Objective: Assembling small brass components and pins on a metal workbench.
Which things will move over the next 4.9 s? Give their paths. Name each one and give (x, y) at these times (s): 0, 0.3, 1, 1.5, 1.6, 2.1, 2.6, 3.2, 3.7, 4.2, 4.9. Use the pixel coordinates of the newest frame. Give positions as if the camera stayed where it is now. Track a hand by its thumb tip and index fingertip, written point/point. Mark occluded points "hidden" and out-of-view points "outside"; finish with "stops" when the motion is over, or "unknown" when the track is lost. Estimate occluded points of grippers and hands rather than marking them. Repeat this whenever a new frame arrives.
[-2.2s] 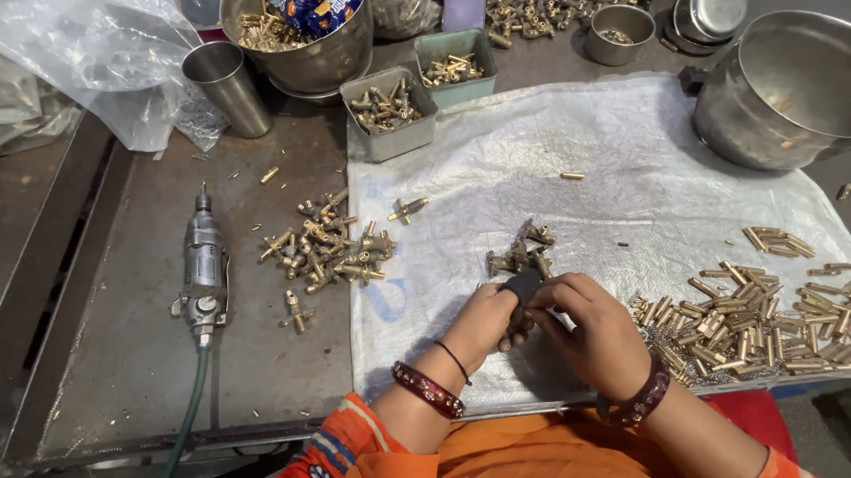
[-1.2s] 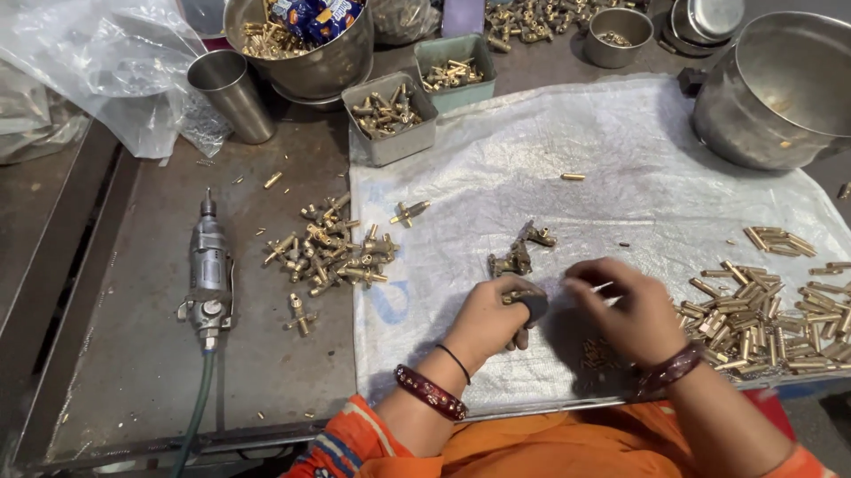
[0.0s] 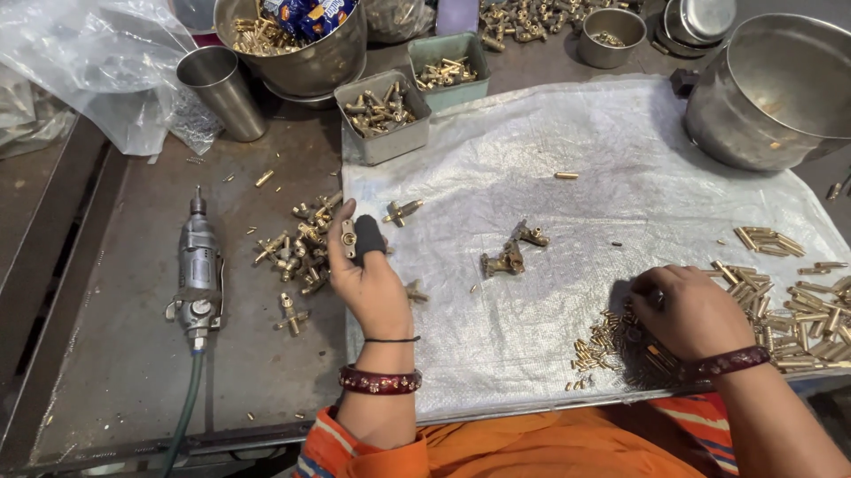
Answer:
brass valve body: (350, 239) (448, 261) (358, 234) (476, 269) (518, 291) (539, 316) (524, 296) (532, 311) (536, 318) (533, 333) (497, 294)
brass spindle rod: hidden hidden hidden hidden hidden hidden hidden (590, 292) (550, 305) hidden hidden
left hand: (368, 225)/(356, 203) (469, 269)/(476, 250) (374, 232)/(365, 220) (494, 274)/(498, 259) (528, 301)/(530, 285) (532, 336)/(550, 316) (517, 322)/(543, 304) (525, 333)/(542, 314) (530, 341)/(545, 325) (545, 310)/(545, 336) (502, 267)/(511, 295)
right hand: (636, 301)/(644, 285) (625, 293)/(629, 278) (640, 290)/(635, 274) (627, 289)/(623, 272) (610, 294)/(601, 279) (562, 319)/(562, 298) (679, 275)/(691, 264) (584, 303)/(580, 286) (570, 299)/(560, 287) (558, 324)/(553, 301) (588, 345)/(578, 328)

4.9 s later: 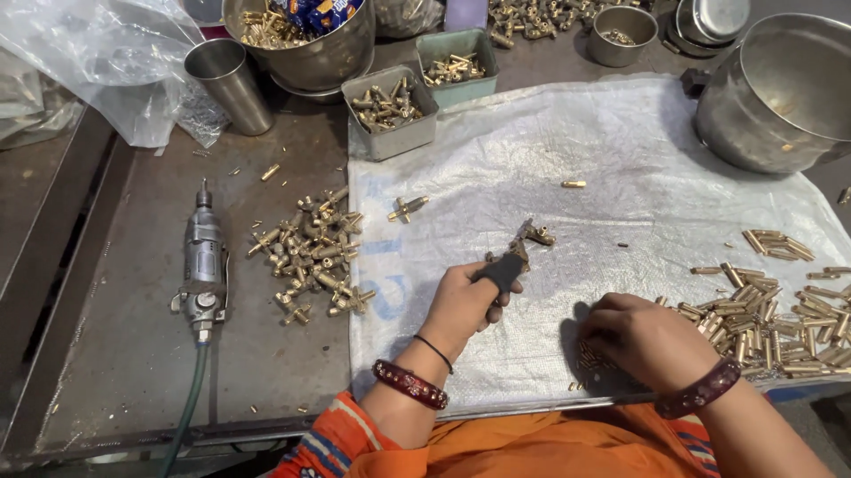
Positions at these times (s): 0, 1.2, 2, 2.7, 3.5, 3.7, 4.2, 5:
brass valve body: (501, 291) (500, 291) (523, 301) (529, 304) (532, 319) (524, 314) (503, 286) (495, 285)
brass spindle rod: hidden hidden hidden (621, 274) (550, 300) hidden hidden hidden
left hand: (506, 263)/(515, 292) (495, 253)/(512, 289) (524, 274)/(540, 310) (531, 329)/(554, 316) (535, 314)/(544, 324) (530, 287)/(538, 316) (505, 256)/(522, 289) (493, 257)/(512, 286)
right hand: (591, 344)/(582, 327) (529, 298)/(528, 285) (604, 263)/(601, 249) (610, 283)/(608, 268) (552, 309)/(550, 295) (559, 299)/(549, 284) (567, 323)/(555, 310) (540, 320)/(534, 306)

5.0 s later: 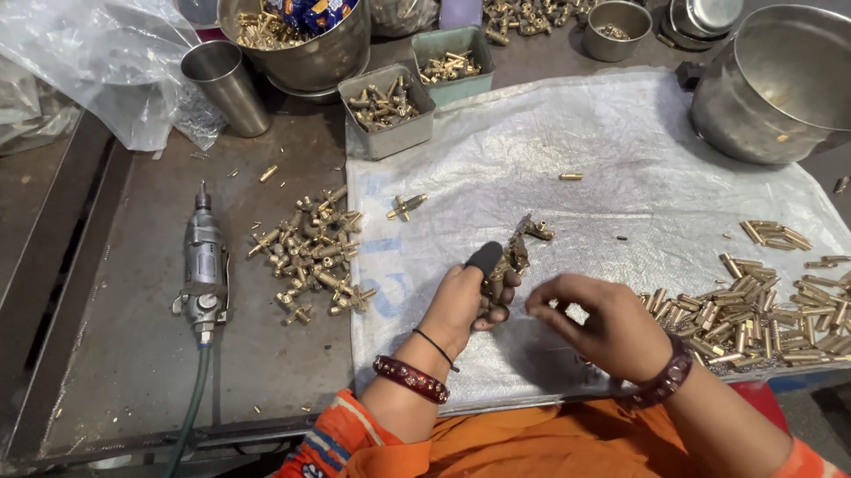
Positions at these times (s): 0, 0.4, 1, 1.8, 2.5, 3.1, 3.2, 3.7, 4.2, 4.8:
brass valve body: (495, 284) (504, 292) (468, 277) hidden hidden hidden hidden hidden hidden hidden
brass valve body: (536, 228) (536, 228) (534, 230) (500, 293) (523, 301) (525, 306) (523, 307) (473, 261) (476, 262) (517, 285)
brass spindle rod: (516, 278) (516, 278) (516, 278) (516, 278) (516, 278) (516, 278) (516, 278) (516, 278) (520, 280) (546, 277)
left hand: (492, 256)/(512, 284) (497, 273)/(512, 289) (464, 247)/(474, 269) (501, 275)/(511, 278) (519, 319)/(525, 299) (529, 326)/(535, 301) (529, 325)/(535, 299) (489, 279)/(493, 259) (482, 280)/(486, 258) (517, 309)/(529, 281)
right hand: (540, 318)/(533, 304) (520, 291)/(523, 274) (546, 240)/(548, 219) (590, 331)/(580, 313) (575, 306)/(569, 288) (550, 311)/(546, 291) (546, 312)/(548, 296) (555, 292)/(538, 272) (531, 289)/(528, 273) (565, 277)/(553, 264)

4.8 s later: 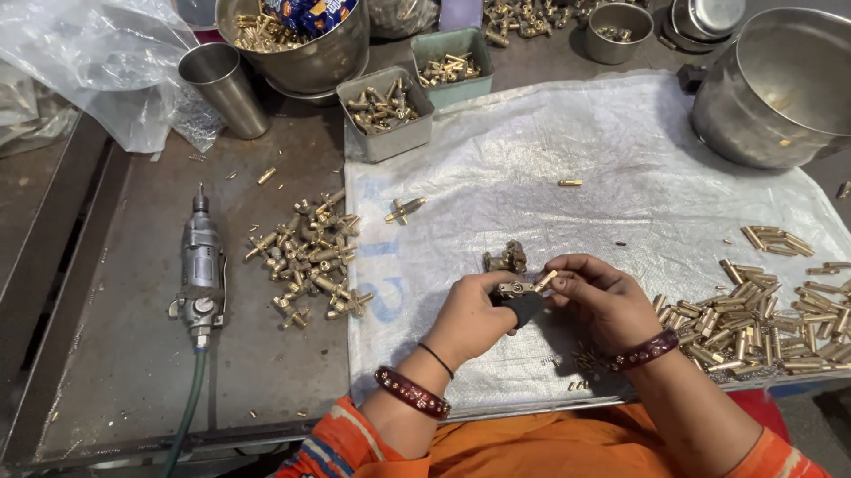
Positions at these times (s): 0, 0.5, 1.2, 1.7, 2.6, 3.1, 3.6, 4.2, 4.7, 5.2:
brass valve body: hidden hidden hidden hidden hidden hidden hidden hidden (510, 342) (488, 313)
brass valve body: (516, 288) (520, 293) (521, 293) (521, 295) (519, 292) (514, 286) (513, 287) (524, 303) (531, 302) (500, 286)
brass spindle rod: (545, 280) (546, 293) (545, 285) (541, 282) (539, 282) (541, 285) (547, 280) (532, 294) (537, 286) hidden
left hand: (516, 312)/(528, 284) (515, 317)/(533, 289) (518, 316)/(531, 288) (519, 316)/(529, 290) (517, 316)/(527, 286) (512, 312)/(526, 283) (512, 314)/(526, 285) (517, 328)/(535, 309) (533, 314)/(550, 315) (502, 263)/(518, 277)
right hand: (564, 280)/(552, 266) (557, 289)/(541, 280) (559, 292)/(544, 286) (554, 296)/(544, 284) (554, 295)/(546, 283) (563, 284)/(551, 278) (569, 279)/(556, 265) (540, 302)/(536, 281) (552, 298)/(542, 274) (588, 339)/(572, 316)

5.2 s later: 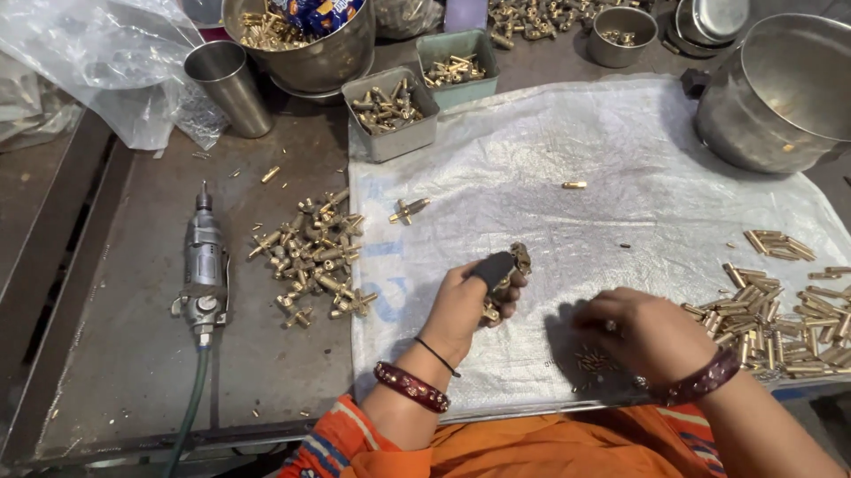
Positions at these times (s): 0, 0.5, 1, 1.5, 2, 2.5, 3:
brass valve body: (491, 312) (489, 315) (495, 324) (495, 328) (450, 300) (405, 271) (405, 271)
brass valve body: (503, 285) (497, 285) (504, 295) (506, 300) (382, 250) (374, 248) (374, 248)
brass valve body: (499, 264) (499, 264) (499, 264) (499, 264) (499, 264) (504, 273) (475, 276)
left hand: (506, 263)/(522, 277) (493, 252)/(514, 288) (497, 277)/(515, 294) (501, 278)/(519, 293) (414, 232)/(390, 218) (494, 304)/(494, 266) (490, 281)/(484, 271)
right hand: (590, 340)/(574, 316) (584, 345)/(573, 316) (517, 299)/(518, 285) (515, 303)/(521, 288) (540, 280)/(533, 249) (540, 293)/(534, 253) (643, 297)/(644, 276)

